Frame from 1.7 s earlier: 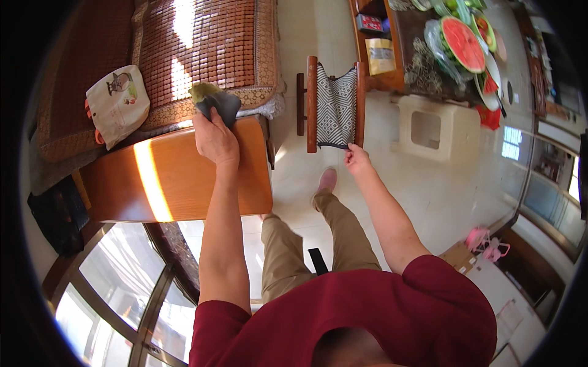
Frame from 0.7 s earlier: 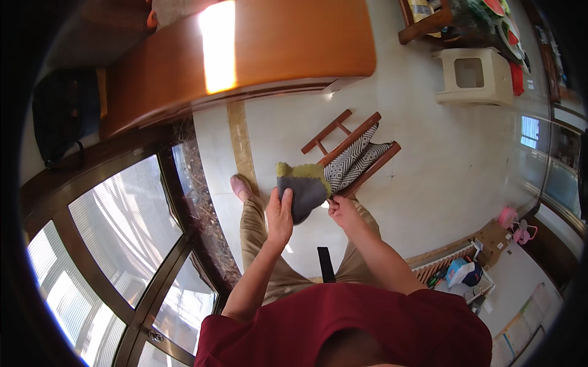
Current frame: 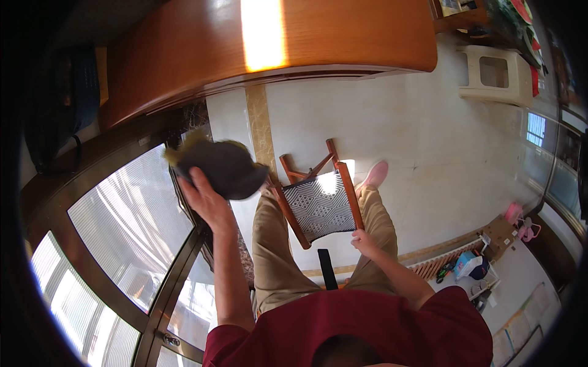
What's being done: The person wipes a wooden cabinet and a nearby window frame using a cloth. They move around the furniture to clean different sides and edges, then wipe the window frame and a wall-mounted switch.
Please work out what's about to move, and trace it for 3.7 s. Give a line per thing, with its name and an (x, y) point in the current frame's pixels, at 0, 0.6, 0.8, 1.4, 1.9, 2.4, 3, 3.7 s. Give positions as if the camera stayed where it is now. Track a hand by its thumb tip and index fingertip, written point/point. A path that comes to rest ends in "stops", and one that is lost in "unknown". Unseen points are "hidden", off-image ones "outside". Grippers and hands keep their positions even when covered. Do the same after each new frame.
grey and yellow-green cloth: (221, 168) (266, 22) (268, 24) (372, 18) (354, 16) stops
wooden folding stool with woven seat: (319, 202) (321, 205) (319, 204) (317, 199) (320, 181) (316, 187) (309, 196) (309, 196)
left hand: (190, 168)/(188, 159) (291, 38)/(291, 22) (288, 39)/(289, 24) (384, 45)/(397, 36) (393, 226)/(411, 201) outside outside (233, 360)/outside
right hand: (351, 241)/(353, 240) (357, 263)/(356, 260) (342, 200)/(349, 187) (322, 203)/(321, 194) (320, 193)/(318, 183) (382, 212)/(393, 209) (366, 244)/(365, 240) (319, 28)/(317, 5)

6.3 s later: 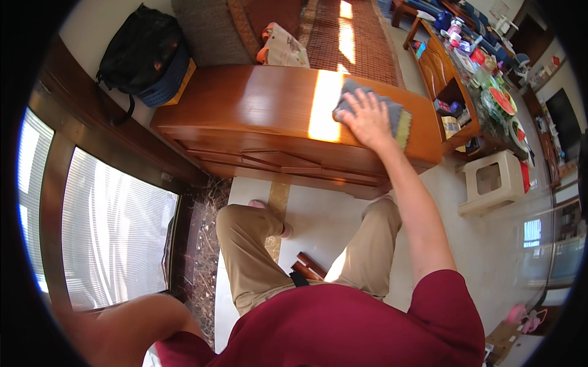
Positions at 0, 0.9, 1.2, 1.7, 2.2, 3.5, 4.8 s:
grey and yellow-green cloth: (375, 114) (411, 128) (389, 118) (236, 79) (194, 116) (166, 134) (179, 143)
left hand: (169, 296)/(117, 228) (248, 270)/(242, 268) (266, 315)/(267, 315) (256, 221)/(253, 224) (251, 217)/(247, 220) (246, 175)/(244, 173) (251, 172)/(245, 168)
right hand: (354, 115)/(360, 97) (401, 120)/(408, 106) (385, 109)/(393, 95) (248, 84)/(243, 74) (223, 121)/(215, 104) (199, 128)/(184, 127) (228, 147)/(224, 144)

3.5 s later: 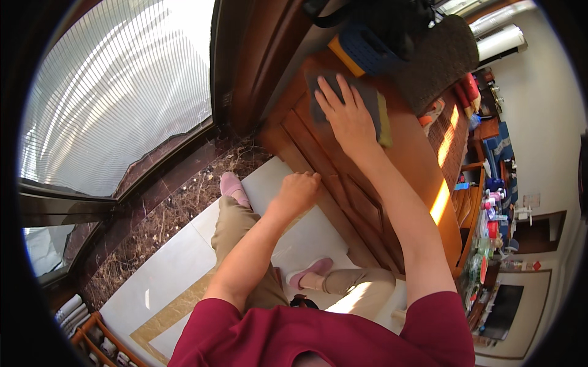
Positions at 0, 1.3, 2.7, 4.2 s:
grey and yellow-green cloth: (349, 105) (329, 117) (396, 259) (378, 177)
left hand: (316, 188)/(313, 183) (321, 188)/(316, 178) (310, 197)/(306, 186) (303, 214)/(301, 203)
right hand: (334, 112)/(321, 90) (319, 144)/(314, 135) (399, 264)/(394, 253) (381, 187)/(376, 173)

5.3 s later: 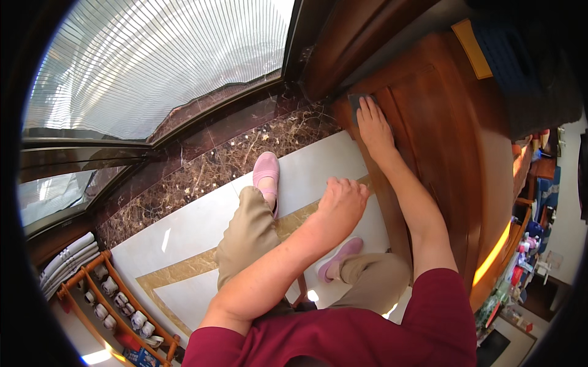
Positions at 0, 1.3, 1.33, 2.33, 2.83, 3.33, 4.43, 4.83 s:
grey and yellow-green cloth: (360, 108) (391, 221) (392, 225) (403, 294) (406, 275) (403, 226) (421, 237) (451, 323)
left hand: (352, 204)/(353, 193) (338, 205)/(341, 187) (337, 204)/(340, 187) (312, 230)/(313, 213) (315, 229)/(315, 213) (310, 227)/(311, 210) (316, 224)/(317, 206) (313, 222)/(314, 205)
right hand: (365, 122)/(362, 109) (390, 233)/(395, 219) (391, 236)/(397, 222) (410, 298)/(421, 294) (414, 281)/(424, 281) (413, 229)/(422, 231) (435, 245)/(438, 242) (456, 324)/(457, 328)

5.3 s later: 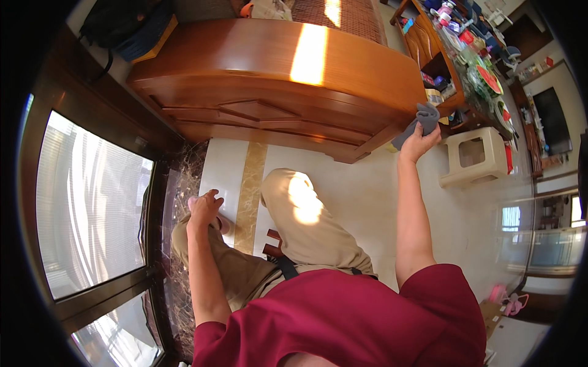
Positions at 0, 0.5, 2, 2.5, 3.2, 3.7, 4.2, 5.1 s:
grey and yellow-green cloth: (418, 127) (282, 89) (237, 161) (218, 155) (187, 139) (211, 145) (222, 129) (274, 140)
left hand: (221, 200)/(216, 192) (223, 196)/(218, 189) (239, 160)/(236, 148) (209, 147)/(211, 148) (180, 132)/(183, 134) (197, 139)/(205, 138) (231, 124)/(227, 131) (274, 135)/(278, 138)
right hand: (418, 123)/(432, 119) (286, 96)/(270, 81) (243, 142)/(234, 137) (274, 75)/(262, 53) (274, 77)/(268, 51) (280, 78)/(275, 50) (273, 76)/(267, 50) (278, 73)/(272, 46)

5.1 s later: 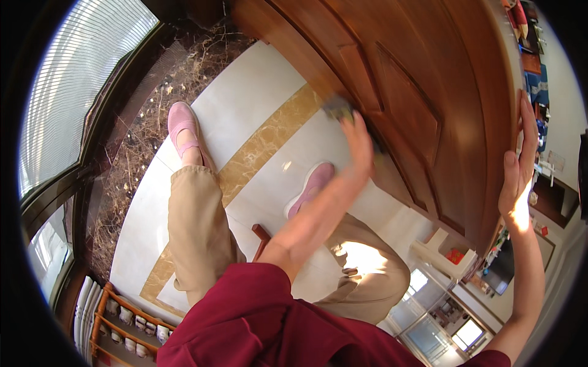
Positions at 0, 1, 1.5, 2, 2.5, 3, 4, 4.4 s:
grey and yellow-green cloth: (344, 114) (378, 178) (354, 151) (438, 239) (406, 240) (398, 202) (497, 209) (471, 188)
left hand: (353, 114)/(346, 113) (372, 159)/(377, 163) (331, 138)/(343, 131) (450, 236)/(451, 201) (503, 168)/(516, 141) (506, 179)/(516, 152) (501, 166)/(509, 147) (501, 210)/(510, 189)
right hand: (508, 151)/(524, 103) (509, 154)/(525, 99) (493, 135)/(514, 93) (465, 258)/(451, 203) (414, 240)/(416, 232) (422, 195)/(417, 187) (489, 216)/(487, 209) (474, 191)/(469, 185)

